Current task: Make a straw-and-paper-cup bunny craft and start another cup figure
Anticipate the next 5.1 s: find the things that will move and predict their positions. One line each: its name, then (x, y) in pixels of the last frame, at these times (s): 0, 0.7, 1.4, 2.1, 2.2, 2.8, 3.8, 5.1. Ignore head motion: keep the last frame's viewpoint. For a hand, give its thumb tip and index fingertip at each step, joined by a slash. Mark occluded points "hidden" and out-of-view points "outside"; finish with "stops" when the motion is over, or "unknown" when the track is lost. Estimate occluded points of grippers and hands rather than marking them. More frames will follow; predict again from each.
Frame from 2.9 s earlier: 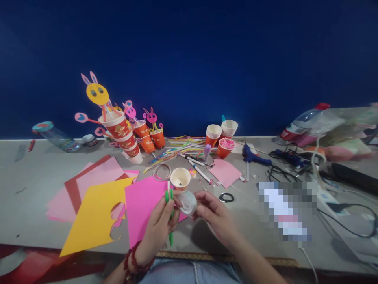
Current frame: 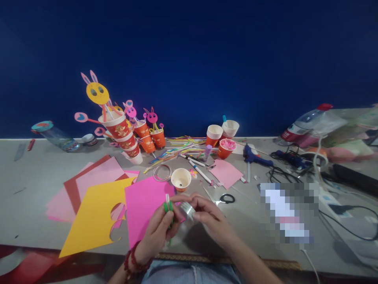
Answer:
right hand: (193, 215)/(194, 217) (190, 218)/(188, 216) (187, 220)/(184, 219) (188, 218)/(187, 219) (188, 219)/(187, 220) (187, 220)/(184, 220) (187, 217)/(187, 222) (188, 210)/(193, 217)

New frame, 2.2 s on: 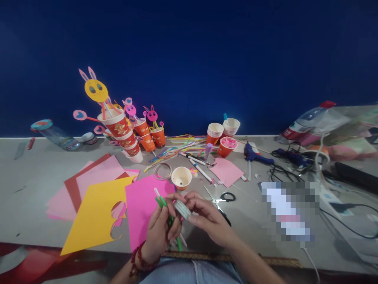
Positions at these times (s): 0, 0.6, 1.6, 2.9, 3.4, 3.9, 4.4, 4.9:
left hand: (167, 203)/(174, 215) (166, 200)/(173, 212) (168, 206)/(175, 217) (172, 203)/(179, 213) (170, 204)/(178, 214) (169, 198)/(174, 205) (171, 201)/(177, 211) (169, 200)/(176, 210)
right hand: (189, 217)/(188, 218) (188, 219)/(184, 219) (188, 216)/(188, 221) (189, 209)/(193, 215) (187, 212)/(192, 217) stops

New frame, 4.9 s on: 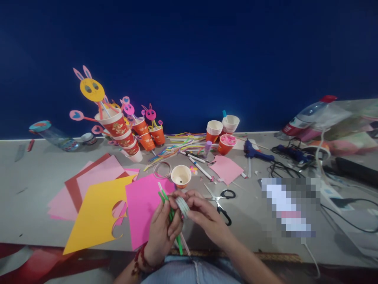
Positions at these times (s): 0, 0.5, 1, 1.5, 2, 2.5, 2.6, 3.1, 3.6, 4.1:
bundle of green and pink straws: (166, 201) (164, 202) (168, 201) (170, 202) (171, 205) (169, 204) (169, 205) (164, 210) stops
small roll of clear tape: (182, 207) (184, 207) (188, 213) (183, 208) (186, 210) (184, 207) (184, 208) (185, 211) stops
left hand: (169, 199)/(176, 208) (168, 198)/(175, 205) (172, 199)/(178, 203) (176, 200)/(177, 200) (180, 205)/(181, 202) (176, 200)/(178, 199) (175, 200)/(179, 198) (178, 208)/(180, 204) (179, 212)/(183, 207) (180, 211)/(183, 206)
right hand: (187, 211)/(186, 216) (189, 210)/(190, 218) (193, 203)/(190, 213) (191, 215)/(188, 216) (191, 206)/(190, 218) (191, 214)/(187, 215) (191, 213)/(188, 218) (191, 215)/(189, 219) (188, 215)/(182, 222) (193, 217)/(182, 222)

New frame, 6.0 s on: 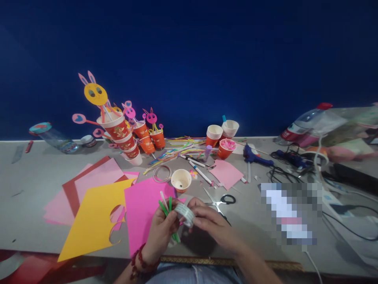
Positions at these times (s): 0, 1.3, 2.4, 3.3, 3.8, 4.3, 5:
bundle of green and pink straws: hidden (170, 208) (171, 219) stops
small roll of clear tape: (185, 215) (187, 212) (191, 221) stops
right hand: (193, 218)/(186, 229) (194, 213)/(190, 217) (197, 227)/(191, 235) (198, 226)/(191, 241) (195, 223)/(194, 242) (195, 225)/(193, 246) (198, 228)/(188, 236)

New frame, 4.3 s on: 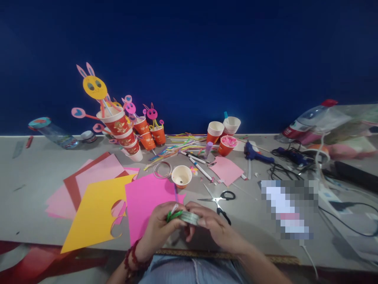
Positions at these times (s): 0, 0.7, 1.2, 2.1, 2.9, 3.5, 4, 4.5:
bundle of green and pink straws: (173, 216) (172, 214) (164, 209) (159, 204) (172, 212) (169, 210) (170, 207) (173, 208)
small roll of clear tape: (190, 218) (190, 218) (189, 207) (198, 209) (202, 210) (201, 211) (198, 206) hidden
left hand: (186, 217)/(185, 218) (186, 219)/(185, 215) (180, 212)/(174, 205) (172, 204)/(170, 209) (182, 208)/(181, 217) (181, 208)/(178, 215) (183, 207)/(179, 210) (172, 193)/(185, 201)
right hand: (196, 220)/(193, 240) (198, 223)/(189, 231) (191, 212)/(192, 220) (193, 213)/(202, 221) (193, 219)/(203, 220) (192, 215)/(197, 208) (196, 214)/(193, 217) (204, 206)/(204, 213)

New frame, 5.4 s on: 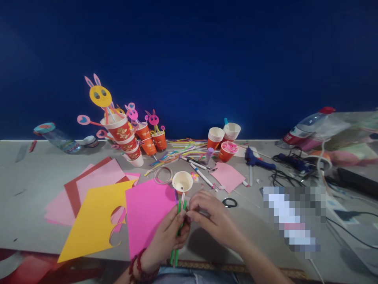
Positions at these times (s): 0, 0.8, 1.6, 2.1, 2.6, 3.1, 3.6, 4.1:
bundle of green and pink straws: (180, 213) (182, 211) (183, 217) (182, 218) stops
left hand: (186, 211)/(189, 217) (189, 211)/(189, 218) (186, 209)/(188, 224) (181, 205)/(186, 224) (182, 205)/(184, 225) (183, 208)/(188, 227) (191, 212)/(192, 218) (189, 214)/(192, 218)
right hand: (188, 210)/(193, 217) (185, 205)/(193, 213) (186, 207)/(188, 209) (185, 209)/(187, 211) (186, 213)/(184, 207) (187, 213)/(186, 212) (187, 209)/(189, 206) (191, 214)/(192, 210)

